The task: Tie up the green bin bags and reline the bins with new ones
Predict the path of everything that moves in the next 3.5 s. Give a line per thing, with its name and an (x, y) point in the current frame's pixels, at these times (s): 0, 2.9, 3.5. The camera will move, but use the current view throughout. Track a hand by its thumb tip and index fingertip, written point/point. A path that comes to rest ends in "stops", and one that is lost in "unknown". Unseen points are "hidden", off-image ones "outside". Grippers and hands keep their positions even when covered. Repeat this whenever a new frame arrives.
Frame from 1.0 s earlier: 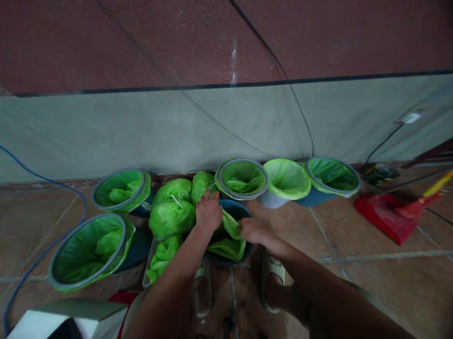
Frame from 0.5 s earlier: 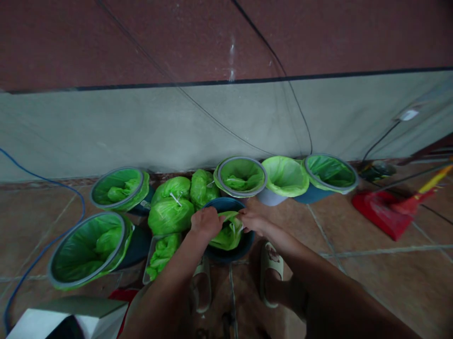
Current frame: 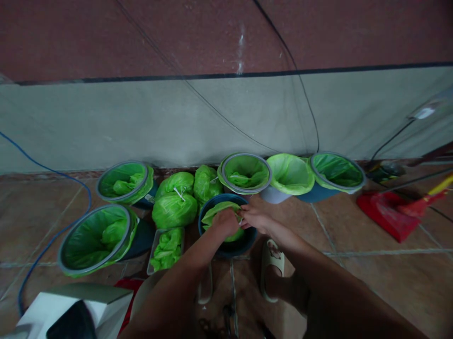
new green bin bag: (221, 218) (229, 223) (228, 225)
left hand: (240, 220)/(233, 216) (195, 213)/(195, 211) (220, 208)/(221, 206)
right hand: (238, 214)/(233, 217) (246, 218)/(243, 211) (237, 204)/(236, 209)

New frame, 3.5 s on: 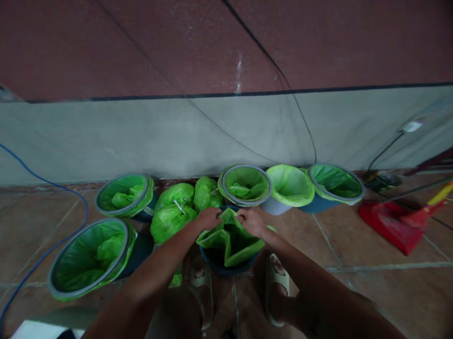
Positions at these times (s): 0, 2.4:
left hand: (221, 222)/(222, 219) (194, 237)/(198, 224)
right hand: (238, 217)/(237, 223) (262, 249)/(257, 241)

